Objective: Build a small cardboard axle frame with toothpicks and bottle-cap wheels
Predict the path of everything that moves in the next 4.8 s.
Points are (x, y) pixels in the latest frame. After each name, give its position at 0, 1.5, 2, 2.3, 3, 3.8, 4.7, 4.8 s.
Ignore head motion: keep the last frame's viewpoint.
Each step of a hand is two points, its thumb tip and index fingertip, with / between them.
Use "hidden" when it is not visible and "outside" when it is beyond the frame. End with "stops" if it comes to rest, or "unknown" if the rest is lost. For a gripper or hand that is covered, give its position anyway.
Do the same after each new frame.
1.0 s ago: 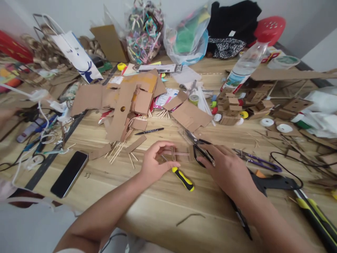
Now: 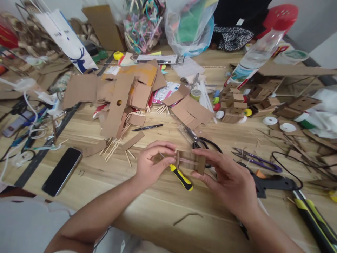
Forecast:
small cardboard axle frame with straw: (190, 162) (186, 160) (174, 145) (169, 142) (163, 137) (157, 134) (165, 141) (167, 144)
black hot glue gun: (263, 183) (263, 183) (263, 183) (263, 183) (263, 183) (263, 183) (309, 177) outside
left hand: (179, 156)/(176, 156) (186, 174)/(180, 150) (171, 152)/(167, 136) (162, 143)/(162, 141) (155, 132)/(157, 136) (146, 123)/(153, 132) (158, 131)/(158, 134) (160, 135)/(160, 136)
right hand: (191, 167)/(188, 153) (190, 173)/(192, 150) (288, 143)/(294, 138) (284, 176)/(283, 192) (232, 201)/(228, 207) (238, 205)/(237, 214) (287, 177)/(274, 168) (299, 175)/(281, 174)

